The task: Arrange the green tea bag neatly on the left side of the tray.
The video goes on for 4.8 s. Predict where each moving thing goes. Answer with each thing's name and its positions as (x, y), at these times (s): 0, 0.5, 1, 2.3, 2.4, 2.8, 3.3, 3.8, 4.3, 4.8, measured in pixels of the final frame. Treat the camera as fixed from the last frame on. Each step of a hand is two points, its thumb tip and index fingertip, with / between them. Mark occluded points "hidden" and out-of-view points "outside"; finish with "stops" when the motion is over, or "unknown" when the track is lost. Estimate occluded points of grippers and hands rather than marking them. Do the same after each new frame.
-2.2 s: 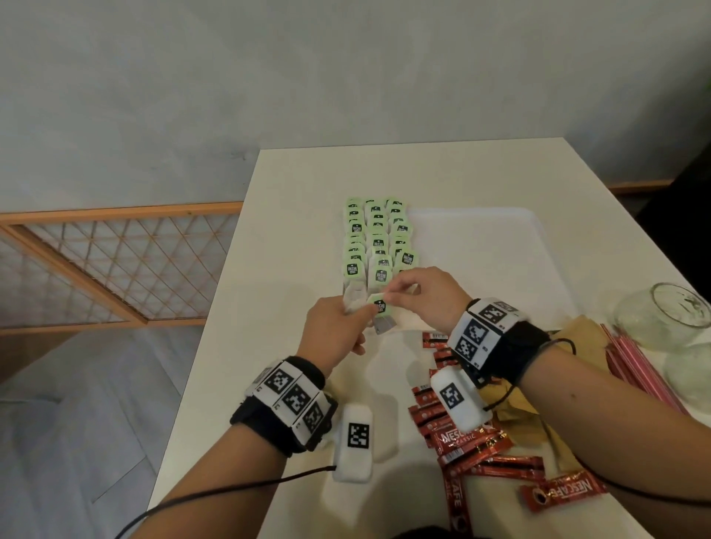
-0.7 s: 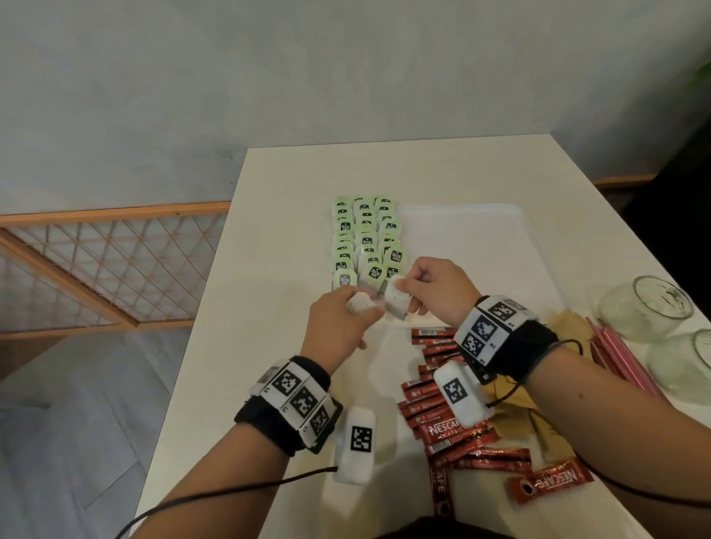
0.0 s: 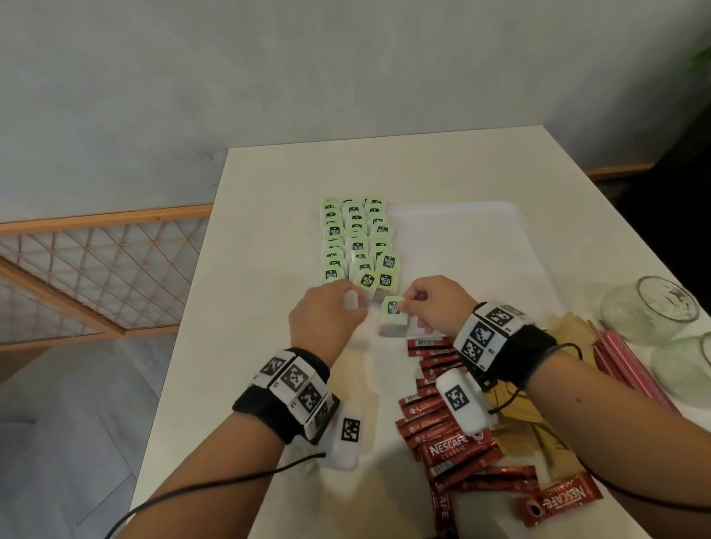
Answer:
green tea bag: (393, 313) (386, 288) hidden (388, 287) (391, 292) (394, 297) (389, 285) (388, 277) stops
green tea bag: (351, 299) (357, 295) (364, 292) (365, 293) (366, 296) (365, 293) stops
green tea bag: hidden hidden hidden hidden hidden hidden hidden (304, 418) (302, 415) (337, 385)
left hand: (364, 302)/(362, 298) (363, 293)/(348, 299) (391, 306)/(373, 280) (358, 295)/(354, 280) (364, 310)/(363, 289) (359, 306)/(361, 275) (361, 306)/(356, 279) (290, 396)/(305, 371) (300, 442)/(318, 391) (350, 392)/(342, 384)
right hand: (397, 300)/(405, 305) (393, 276)/(400, 280) (367, 283)/(376, 285) (385, 283)/(393, 275) (389, 285)/(401, 284) (390, 282)/(399, 277) (385, 278)/(397, 259) (358, 372)/(359, 358) (366, 389)/(368, 375) (344, 411)/(351, 399)

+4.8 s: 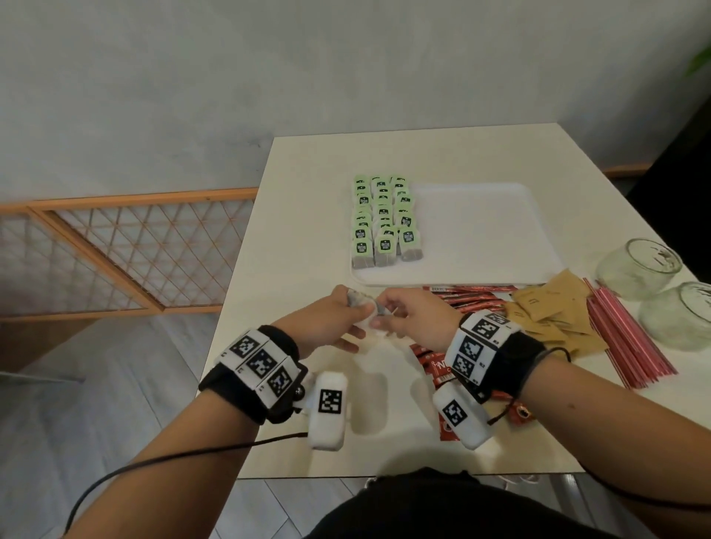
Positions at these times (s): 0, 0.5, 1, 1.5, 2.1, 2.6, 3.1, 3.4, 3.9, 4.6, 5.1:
green tea bag: (364, 304) (376, 328) (399, 329) (437, 290) (426, 263) (416, 253) (416, 250) hidden hidden hidden hidden
green tea bag: hidden hidden (370, 310) (415, 300) (379, 269) (375, 253) (392, 249) (398, 250) (399, 252) (396, 256) (393, 246)
green tea bag: hidden hidden hidden hidden hidden hidden hidden hidden hidden (347, 245) (371, 250)
left hand: (375, 306)/(368, 306) (315, 399)/(329, 351) (378, 305)/(365, 308) (427, 304)/(426, 300) (382, 262)/(386, 260) (371, 252)/(379, 250) (392, 259)/(389, 243) (398, 254)/(395, 246) (409, 248)/(408, 260) (355, 241)/(356, 243) (371, 245)/(371, 242)
right hand: (369, 323)/(375, 317) (383, 321)/(387, 322) (407, 315)/(407, 316) (433, 277)/(423, 275) (435, 272)/(430, 255) (419, 242)/(426, 245) (404, 229)/(410, 233) (407, 248)/(415, 249) (408, 238)/(416, 248) (402, 244)/(403, 251) (387, 231)/(391, 233)

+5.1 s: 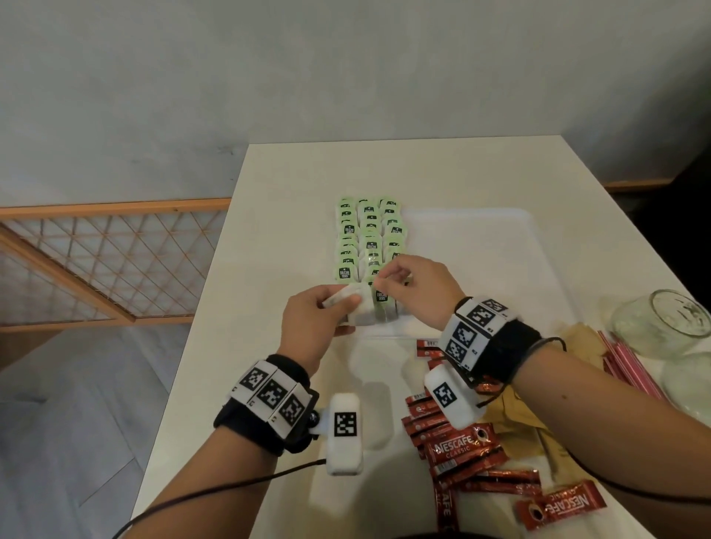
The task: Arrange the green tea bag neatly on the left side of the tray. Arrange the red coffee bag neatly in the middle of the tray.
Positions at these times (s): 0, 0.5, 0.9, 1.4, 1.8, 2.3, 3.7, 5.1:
green tea bag: (355, 301) (398, 301) (389, 301) (412, 311) (405, 302) hidden (399, 305) (399, 305)
green tea bag: (334, 298) (354, 308) (373, 303) (361, 302) (351, 295) (385, 303) stops
red Nescafe coffee stick: (560, 505) (560, 505) (560, 505) (560, 505) (560, 505) (560, 505) (560, 505) (523, 500)
bunch of red coffee sticks: (459, 447) (459, 447) (459, 447) (459, 447) (459, 447) (459, 447) (459, 447) (467, 460)
left hand: (356, 295)/(355, 291) (359, 302)/(349, 308) (375, 300)/(375, 301) (364, 297)/(368, 303) (347, 291)/(349, 291) (373, 290)/(363, 283) (376, 333)/(377, 323) (472, 423)/(465, 421)
right hand: (375, 280)/(380, 279) (405, 289)/(413, 297) (403, 287)/(388, 281) (414, 303)/(417, 308) (407, 290)/(418, 294) (390, 286)/(399, 295) (440, 311)/(446, 307) (535, 510)/(534, 496)

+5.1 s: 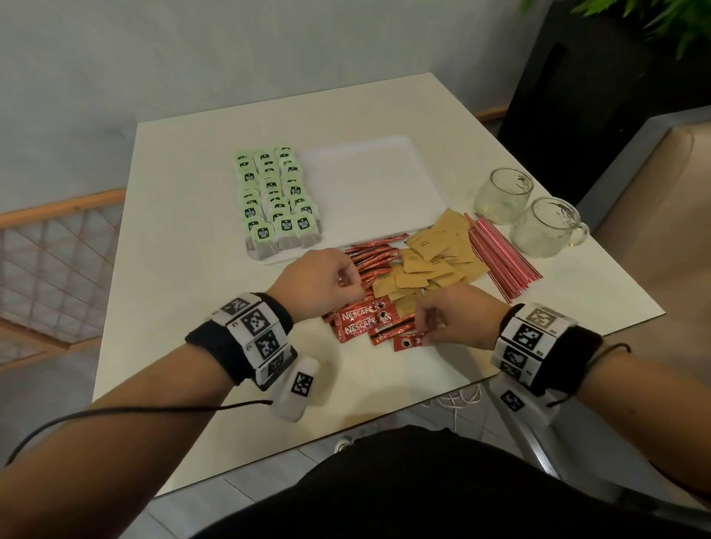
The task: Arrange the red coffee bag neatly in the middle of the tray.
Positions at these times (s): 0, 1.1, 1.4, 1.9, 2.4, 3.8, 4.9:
red Nescafe coffee stick: (413, 339) (398, 314) (396, 245) (369, 211) (345, 193) (319, 157) (319, 157)
bunch of red coffee sticks: (362, 317) (352, 278) (335, 234) (313, 223) (324, 186) (278, 167) (292, 167)
left hand: (363, 289)/(357, 289) (361, 283)/(348, 281) (365, 241)/(358, 255) (327, 213)/(334, 223) (345, 186)/(343, 200) (296, 152)/(298, 160) (312, 157)/(317, 170)
right hand: (424, 343)/(420, 333) (409, 318)/(407, 311) (395, 249)/(394, 253) (360, 209)/(362, 219) (347, 192)/(350, 195) (329, 138)/(339, 151) (354, 165)/(350, 158)

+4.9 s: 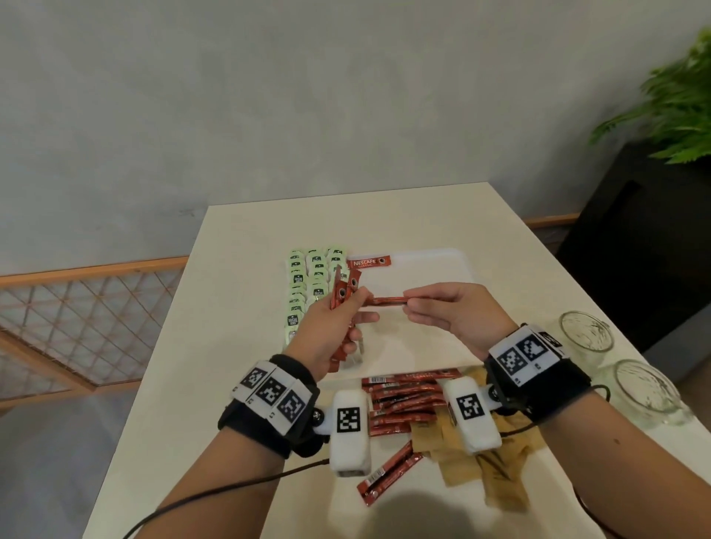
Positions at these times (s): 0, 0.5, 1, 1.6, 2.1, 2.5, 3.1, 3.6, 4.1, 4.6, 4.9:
bunch of red coffee sticks: (344, 293) (344, 293) (361, 293) (348, 302) (345, 289) (314, 270) (312, 275) (339, 292) (342, 302) (343, 303) (332, 285)
red Nescafe coffee stick: (388, 300) (395, 312) (404, 324) (397, 299) (385, 295) (387, 276) (370, 269) stops
red Nescafe coffee stick: hidden hidden hidden hidden hidden hidden hidden (371, 293) (387, 318) (375, 324) (374, 300)
left hand: (366, 288)/(370, 298) (366, 305)/(363, 300) (381, 301)/(379, 298) (369, 306)/(371, 319) (361, 295)/(359, 310) (333, 271)/(335, 287) (322, 271)/(330, 278) (364, 298)/(359, 309) (366, 317)/(367, 317) (367, 319)/(367, 321) (356, 297)/(356, 299)
right hand: (411, 304)/(407, 295) (421, 331)/(402, 312) (385, 315)/(386, 317) (382, 314)/(383, 310) (397, 290)/(397, 294) (407, 273)/(408, 277) (385, 265)/(400, 263) (385, 271)/(383, 288) (410, 316)/(410, 325) (379, 324)/(379, 321) (397, 297)/(395, 294)

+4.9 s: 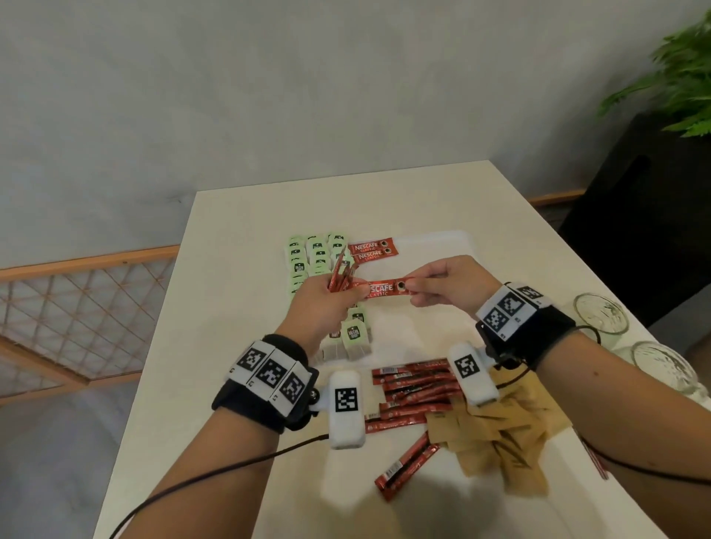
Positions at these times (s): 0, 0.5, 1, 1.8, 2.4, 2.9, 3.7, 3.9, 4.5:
bunch of red coffee sticks: (340, 275) (321, 278) (319, 286) (352, 286) (355, 286) (331, 273) (318, 288) (337, 285) (363, 296)
red Nescafe coffee stick: (386, 289) (384, 271) (374, 259) stops
red Nescafe coffee stick: hidden hidden hidden (400, 291) (393, 297) (398, 278) (377, 264) stops
red Nescafe coffee stick: hidden hidden hidden hidden hidden hidden (348, 288) (370, 297) (409, 313)
left hand: (366, 287)/(366, 289) (330, 260)/(340, 265) (333, 274)/(337, 280) (382, 290)/(381, 300) (377, 282)/(372, 300) (335, 275)/(331, 286) (348, 289)/(351, 294) (370, 295)/(370, 299) (385, 304)/(389, 322)
right hand: (408, 285)/(405, 282) (401, 268)/(404, 266) (388, 257)/(402, 248) (419, 272)/(420, 285) (410, 294)/(410, 296) (419, 271)/(419, 275) (391, 249)/(409, 253) (384, 265)/(382, 279) (413, 300)/(413, 312)

